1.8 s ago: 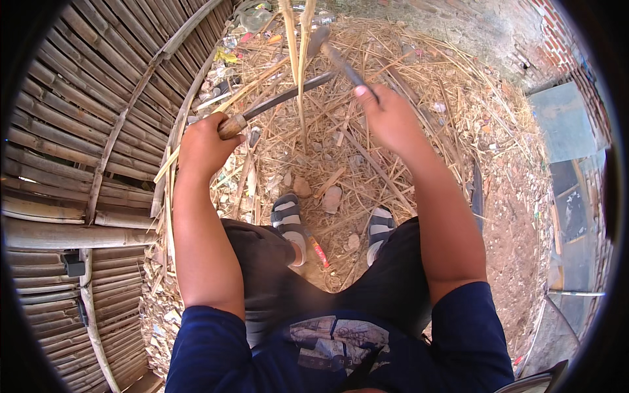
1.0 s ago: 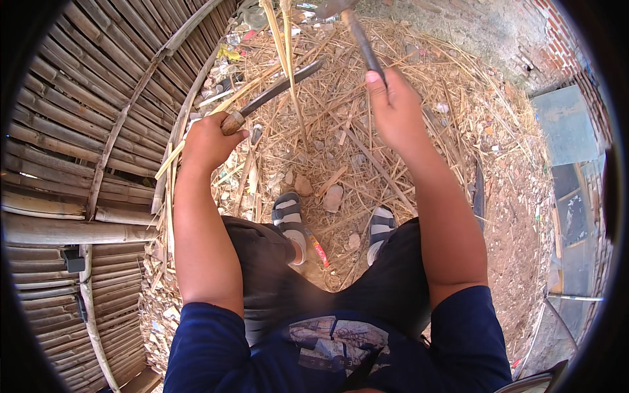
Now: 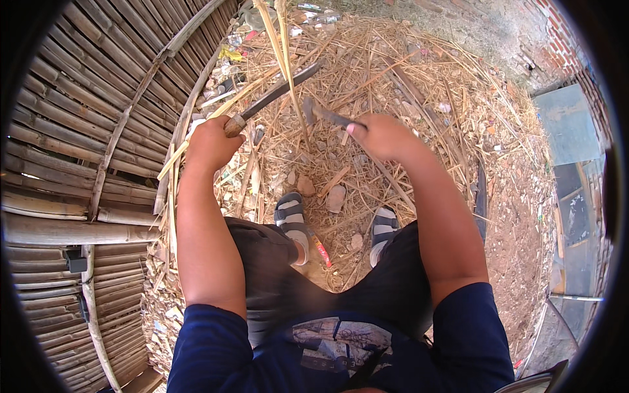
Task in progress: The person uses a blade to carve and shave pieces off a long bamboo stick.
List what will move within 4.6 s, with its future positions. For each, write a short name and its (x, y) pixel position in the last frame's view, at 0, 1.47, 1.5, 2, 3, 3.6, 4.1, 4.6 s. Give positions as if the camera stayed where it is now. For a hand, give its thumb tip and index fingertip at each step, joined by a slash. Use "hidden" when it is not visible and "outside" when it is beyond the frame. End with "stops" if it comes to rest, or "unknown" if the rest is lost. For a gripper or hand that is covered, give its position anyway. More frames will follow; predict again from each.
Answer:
machete with wooden handle: (264, 100) (270, 102) (271, 104) (275, 108) stops
hammer with dark handle: (331, 117) (355, 34) (368, 35) (327, 88) (367, 41) (359, 40) (331, 82) (334, 90)
long bamboo stick: (290, 79) (296, 82) (297, 83) (302, 82) (303, 84) stops
left hand: (242, 139)/(231, 129) (253, 140)/(237, 135) (256, 139)/(239, 135) (260, 143)/(241, 138) (264, 142)/(246, 135) stops
right hand: (350, 124)/(366, 133) (367, 69)/(366, 88) (374, 64)/(369, 83) (343, 102)/(351, 117) (370, 74)/(365, 92) (369, 68)/(364, 91) (348, 95)/(355, 112) (345, 108)/(352, 121)

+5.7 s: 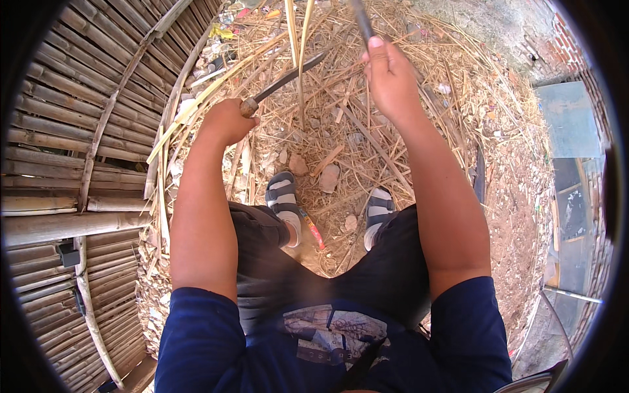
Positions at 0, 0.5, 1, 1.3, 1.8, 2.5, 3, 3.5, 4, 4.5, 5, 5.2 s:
machete with wooden handle: (275, 85) (276, 90) (278, 87) (276, 85) (276, 88) (278, 89) (280, 93) (280, 93) (279, 92) (278, 93) (280, 96) (282, 101)
hammer with dark handle: (362, 20) (325, 76) (333, 71) (338, 41) (319, 70) (327, 72) (330, 82) (361, 19) (337, 148) (317, 85) (346, 31) (320, 96)
left hand: (258, 122)/(241, 117) (258, 125)/(244, 119) (261, 122)/(248, 116) (259, 123)/(245, 117) (258, 124)/(244, 118) (261, 128)/(246, 121) (263, 129)/(248, 121) (266, 131)/(251, 122) (269, 127)/(250, 123) (265, 128)/(246, 124) (268, 130)/(250, 126) (269, 131)/(251, 127)
right hand: (370, 44)/(364, 67) (339, 84)/(343, 102) (343, 86)/(351, 101) (351, 63)/(354, 82) (334, 87)/(341, 101) (340, 85)/(343, 100) (339, 96)/(345, 105) (362, 48)/(357, 69) (346, 146)/(355, 158) (328, 100)/(334, 105) (350, 62)/(349, 74) (330, 107)/(335, 115)

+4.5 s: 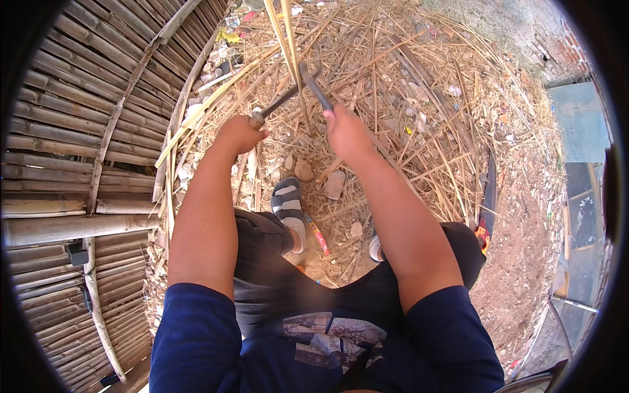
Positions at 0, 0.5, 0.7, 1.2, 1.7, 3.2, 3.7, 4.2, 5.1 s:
machete with wooden handle: (280, 100) (282, 103) (285, 108) (286, 103) (280, 103) (287, 108) (291, 117) (286, 110) (281, 105)
hammer with dark handle: (317, 91) (343, 35) (322, 103) (337, 52) (316, 86) (324, 83) (325, 116) (345, 59) (352, 77)
left hand: (268, 136)/(249, 132) (271, 137)/(254, 134) (271, 139)/(255, 134) (274, 138)/(255, 134) (270, 141)/(250, 136) (271, 145)/(254, 141) (276, 148)/(259, 143) (268, 142)/(252, 133) (266, 139)/(252, 136)
right hand: (329, 107)/(336, 112) (348, 68)/(349, 80) (331, 114)/(338, 122) (349, 75)/(352, 88) (328, 104)/(335, 114) (328, 97)/(335, 111) (332, 127)/(339, 133) (346, 80)/(350, 94) (351, 98)/(354, 107)

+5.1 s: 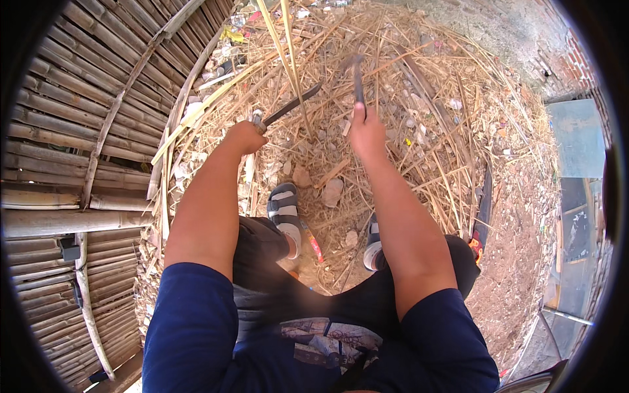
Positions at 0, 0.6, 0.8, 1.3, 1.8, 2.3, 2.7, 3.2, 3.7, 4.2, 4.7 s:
machete with wooden handle: (284, 109) (285, 111) (287, 113) (289, 115) (291, 118) (291, 117) (295, 119) (292, 122) (294, 132) (301, 137) (309, 132)
hammer with dark handle: (358, 85) (333, 92) (346, 83) (358, 80) (334, 87) (342, 105) (332, 117) (352, 81) (332, 109) (335, 135) (336, 123)
long bamboo stick: (292, 73) (292, 76) (299, 79) (299, 80) (302, 82) (298, 80) (304, 81) (301, 83) (298, 84) (304, 84) (323, 85)
left hand: (267, 142)/(252, 139) (265, 144)/(254, 140) (264, 143)/(255, 140) (265, 143)/(257, 141) (266, 145)/(259, 143) (263, 144)/(257, 141) (267, 144)/(260, 141) (267, 148)/(262, 147) (268, 153)/(266, 150) (272, 154)/(271, 151) (281, 154)/(278, 153)
right hand: (356, 107)/(357, 115) (338, 112)/(343, 121) (342, 111)/(347, 119) (356, 106)/(357, 115) (342, 108)/(346, 116) (347, 120)/(351, 129) (340, 128)/(345, 135) (347, 108)/(349, 118) (337, 124)/(341, 134) (342, 145)/(347, 154) (340, 134)/(345, 143)

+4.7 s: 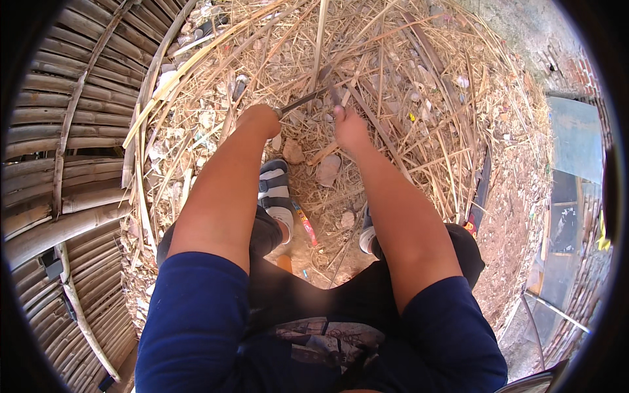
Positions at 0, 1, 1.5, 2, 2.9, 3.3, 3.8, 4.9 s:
machete with wooden handle: (300, 101) (293, 111) (292, 115) (294, 119) (295, 121) (295, 123) (293, 122) (302, 123)
hammer with dark handle: (333, 92) (349, 75) (342, 73) (344, 80) (333, 113) (332, 126) (332, 119) (357, 103)
long bamboo stick: (318, 47) (310, 58) (309, 61) (315, 62) (308, 65) (315, 66) (339, 60) (383, 64)
left hand: (268, 127)/(264, 125) (267, 137)/(264, 135) (266, 140)/(263, 136) (266, 140)/(262, 137) (267, 141)/(262, 140) (267, 144)/(261, 140) (264, 142)/(262, 138) (275, 146)/(264, 141)
right hand: (338, 106)/(343, 115) (348, 93)/(348, 105) (342, 93)/(342, 106) (344, 98)/(343, 110) (341, 123)/(347, 131) (336, 136)/(343, 145) (340, 129)/(340, 143) (355, 112)/(351, 130)

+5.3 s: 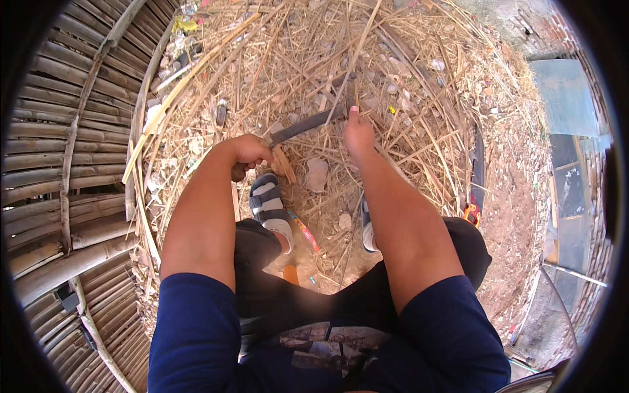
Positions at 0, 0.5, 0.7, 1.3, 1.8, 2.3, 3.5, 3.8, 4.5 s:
machete with wooden handle: (293, 130) (311, 100) (327, 97) (315, 93) (293, 88) (324, 86) (458, 68) stops
hammer with dark handle: (350, 96) (425, 77) (459, 103) (470, 131) (463, 158) (448, 168) (468, 166) (466, 167) (462, 161)
long bamboo stick: (356, 55) (398, 7) outside (378, 122) (378, 122) (378, 122) (378, 122) (376, 116) (360, 104)
left hand: (274, 162)/(257, 163) (281, 145)/(252, 144) (293, 165)/(262, 164) (318, 163)/(296, 172) (306, 152)/(295, 167) (323, 148)/(334, 150) (351, 203)/(341, 190) (339, 194)/(331, 191) (331, 186)/(324, 162)
right hand: (352, 107)/(346, 128) (432, 86)/(425, 111) (458, 110)/(456, 130) (464, 142)/(460, 142) (463, 153)/(461, 156) (455, 123)/(453, 117) (460, 117)/(460, 119) (461, 110)/(462, 114) (461, 111)/(460, 114)

